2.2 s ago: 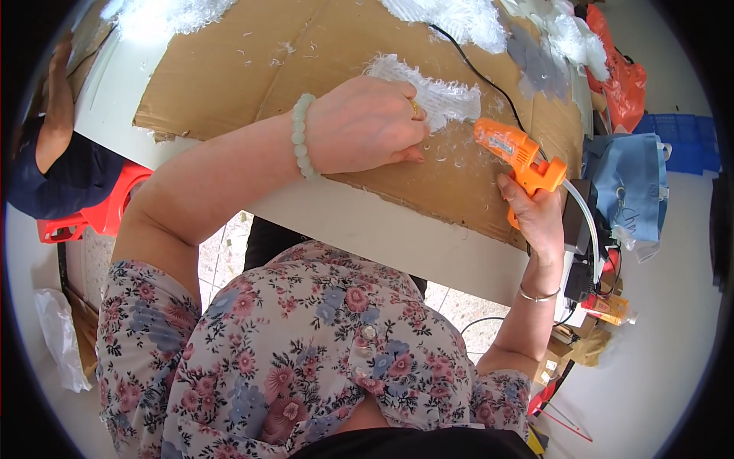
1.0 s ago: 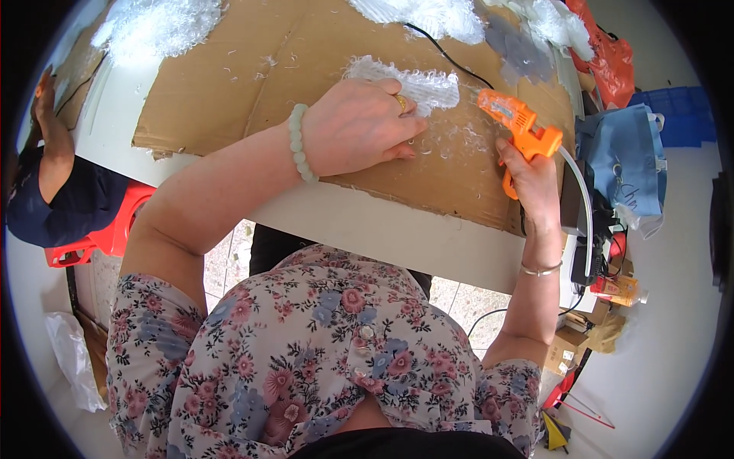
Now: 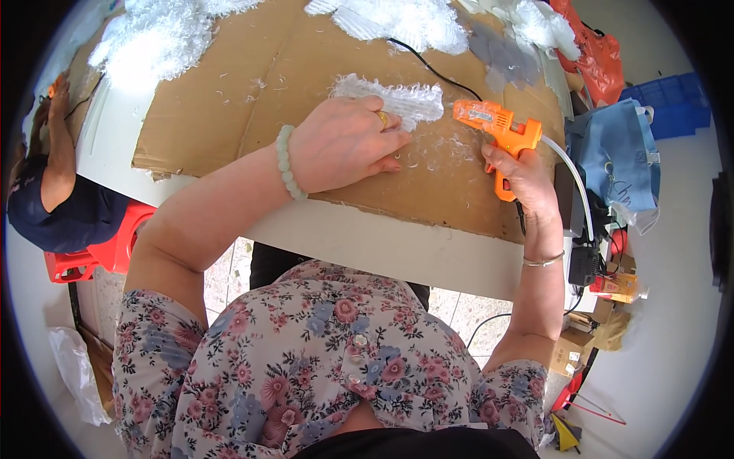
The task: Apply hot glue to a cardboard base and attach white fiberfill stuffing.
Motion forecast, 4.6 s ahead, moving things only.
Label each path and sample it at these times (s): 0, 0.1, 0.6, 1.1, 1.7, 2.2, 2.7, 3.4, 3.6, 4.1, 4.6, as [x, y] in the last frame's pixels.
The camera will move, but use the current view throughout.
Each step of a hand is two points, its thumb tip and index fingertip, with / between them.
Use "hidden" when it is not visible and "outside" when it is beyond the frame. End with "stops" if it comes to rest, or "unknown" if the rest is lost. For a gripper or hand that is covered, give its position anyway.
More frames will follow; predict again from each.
orange hot glue gun: [503, 130] [503, 128] [504, 126] [489, 127] [498, 137] [504, 136] [502, 137] [508, 142] [500, 142] [505, 137] [508, 98]
left hand: [391, 165]/[394, 140] [390, 165]/[393, 140] [392, 164]/[393, 139] [389, 164]/[391, 140] [390, 160]/[392, 137] [394, 160]/[397, 136] [392, 161]/[392, 136] [392, 161]/[393, 139] [391, 160]/[393, 138] [394, 151]/[397, 132] [391, 114]/[392, 103]
right hand: [488, 148]/[488, 149] [488, 147]/[487, 148] [486, 149]/[489, 145] [475, 152]/[482, 147] [480, 159]/[483, 155] [484, 156]/[486, 155] [484, 158]/[485, 155] [492, 160]/[498, 156] [483, 166]/[488, 161] [486, 158]/[488, 155] [488, 103]/[481, 102]

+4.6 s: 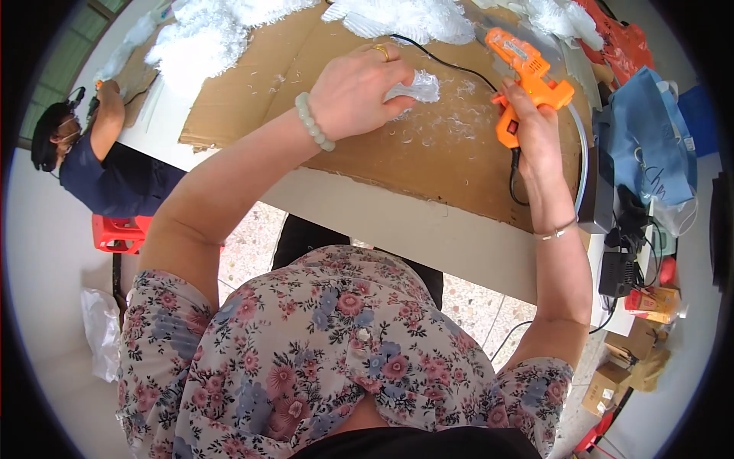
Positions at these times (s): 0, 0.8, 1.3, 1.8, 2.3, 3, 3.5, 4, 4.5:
orange hot glue gun: [531, 78] [476, 60] [471, 54] [462, 48] [462, 45] [470, 49] [468, 52] [478, 51] [494, 51]
white fluffy wing-shaped piece: [415, 87] [377, 72] [312, 69] [357, 65] [357, 79] [382, 77] [378, 82] [404, 87] [351, 66]
left hand: [401, 98]/[401, 87] [371, 79]/[371, 77] [382, 81]/[380, 77] [355, 61]/[356, 60] [372, 51]/[364, 66] [385, 94]/[386, 82] [379, 101]/[381, 77] [399, 106]/[403, 82] [418, 99]/[422, 94]
right hand: [508, 83]/[502, 83] [450, 63]/[446, 67] [442, 55]/[441, 61] [433, 52]/[433, 57] [432, 51]/[429, 54] [442, 54]/[436, 55] [448, 64]/[439, 60] [458, 57]/[450, 52] [477, 56]/[467, 48]

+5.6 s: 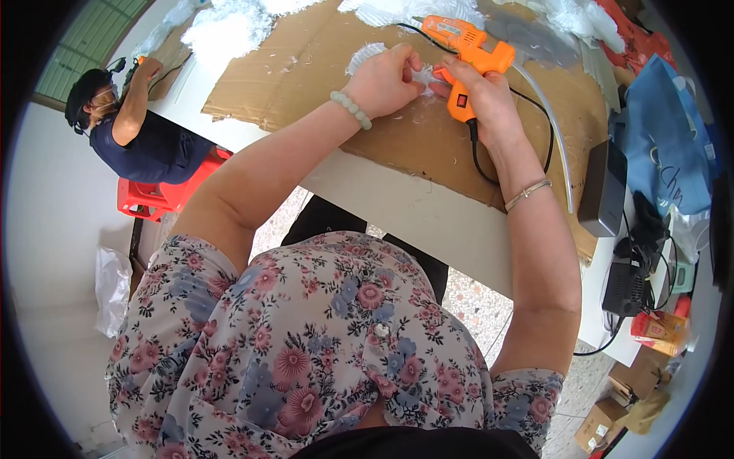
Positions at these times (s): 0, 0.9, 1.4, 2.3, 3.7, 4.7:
orange hot glue gun: [470, 49] [494, 51] [464, 52] [515, 82] [494, 89] [486, 87]
white fluffy wing-shaped piece: [404, 69] [417, 74] [410, 79] [433, 85] [433, 102] [436, 106]
left hand: [418, 89]/[412, 72] [408, 80]/[414, 65] [408, 71]/[411, 57] [414, 112]/[418, 99] [409, 164]/[419, 151] [416, 171]/[426, 155]
right hand: [450, 59]/[443, 57] [468, 59]/[465, 57] [443, 62]/[438, 57] [497, 95]/[487, 87] [478, 105]/[484, 99] [475, 109]/[483, 108]

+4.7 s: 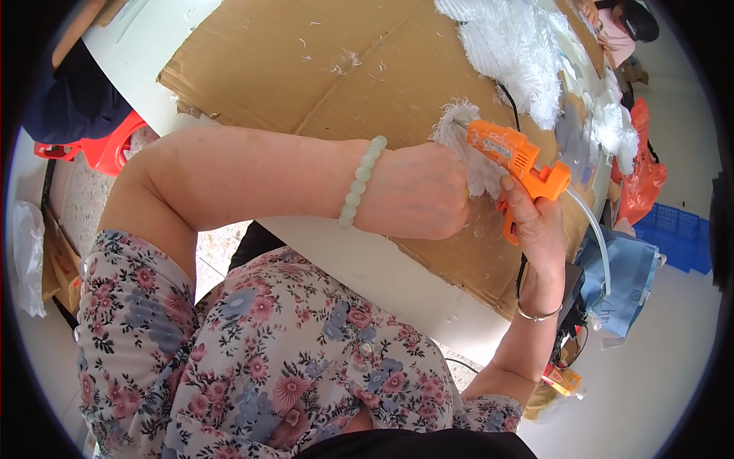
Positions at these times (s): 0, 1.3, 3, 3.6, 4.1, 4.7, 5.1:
orange hot glue gun: [521, 161] [538, 145] [542, 175] [567, 205] [532, 210] stops
left hand: [426, 208]/[441, 196] [425, 203]/[439, 191] [437, 202]/[448, 191] [435, 190]/[446, 183] [470, 137]/[488, 145] [463, 127]/[477, 135] [465, 128]/[477, 134]
right hand: [506, 178]/[505, 171] [524, 157]/[516, 149] [525, 189]/[522, 184] [555, 218]/[547, 203] [513, 228]/[518, 211] [511, 229]/[515, 213] [508, 230]/[512, 219]

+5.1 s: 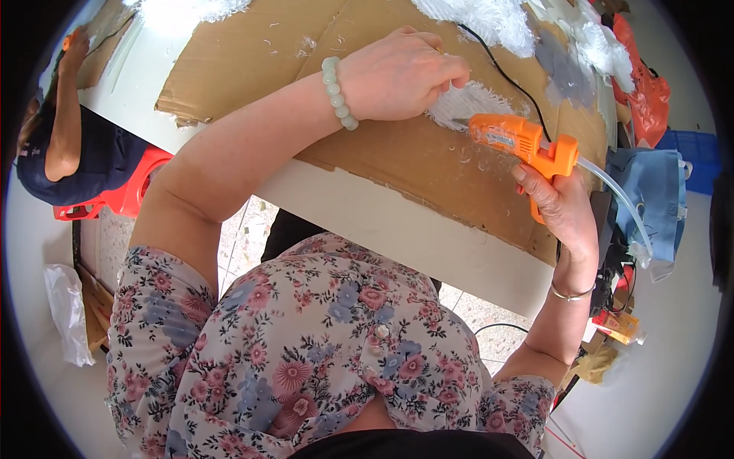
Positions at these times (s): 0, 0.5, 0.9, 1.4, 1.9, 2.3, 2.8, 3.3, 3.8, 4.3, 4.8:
orange hot glue gun: [529, 145] [514, 135] [516, 133] [506, 123] [501, 110] [506, 109] [543, 146] [535, 148] [538, 165] [528, 159] [559, 144]
white fluffy wing-shaped piece: [464, 103] [461, 98] [456, 98] [451, 90] [451, 90] [451, 90] [451, 90] [463, 93] [471, 99] [476, 100] [469, 94]
left hand: [437, 81]/[451, 83] [433, 76]/[451, 81] [435, 72]/[454, 83] [424, 40]/[445, 43] [415, 33]/[423, 32] [401, 50]/[403, 50] [404, 68]/[394, 63] [420, 83]/[403, 72] [436, 77]/[435, 70] [443, 96]/[435, 95] [437, 71]/[442, 73]
right hand: [515, 169]/[520, 160] [501, 163]/[510, 152] [502, 159]/[509, 150] [493, 153]/[502, 141] [491, 138]/[499, 129] [494, 135]/[504, 131] [528, 164]/[531, 158] [519, 170]/[525, 160] [521, 190]/[524, 177] [511, 183]/[516, 173] [548, 157]/[539, 149]

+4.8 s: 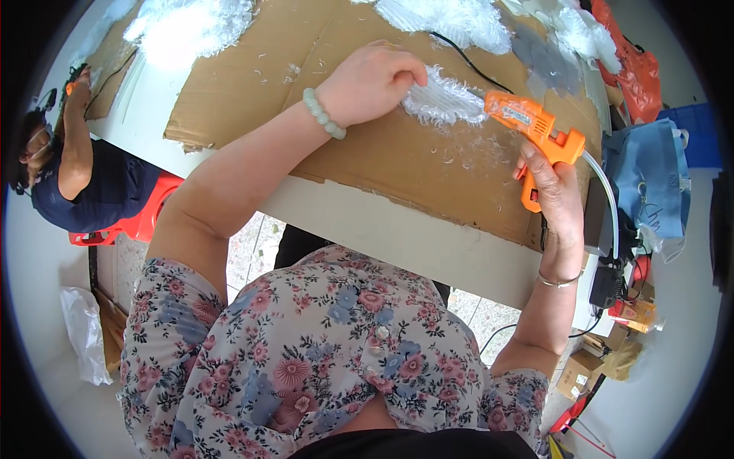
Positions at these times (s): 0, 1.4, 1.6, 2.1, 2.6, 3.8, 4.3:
orange hot glue gun: [538, 131] [548, 116] [546, 112] [545, 114] [544, 117] [540, 119] [536, 117]
white fluffy wing-shaped piece: [443, 99] [408, 80] stops
left hand: [410, 82]/[416, 83] [399, 73]/[387, 60] [390, 77]/[385, 67] [389, 64]/[380, 48] [366, 45]/[361, 33] [399, 46]/[391, 38] [405, 68]/[401, 57]
right hand: [527, 146]/[521, 140] [538, 119]/[524, 119] [535, 119]/[521, 109] [537, 121]/[523, 116] [536, 125]/[523, 121] stops

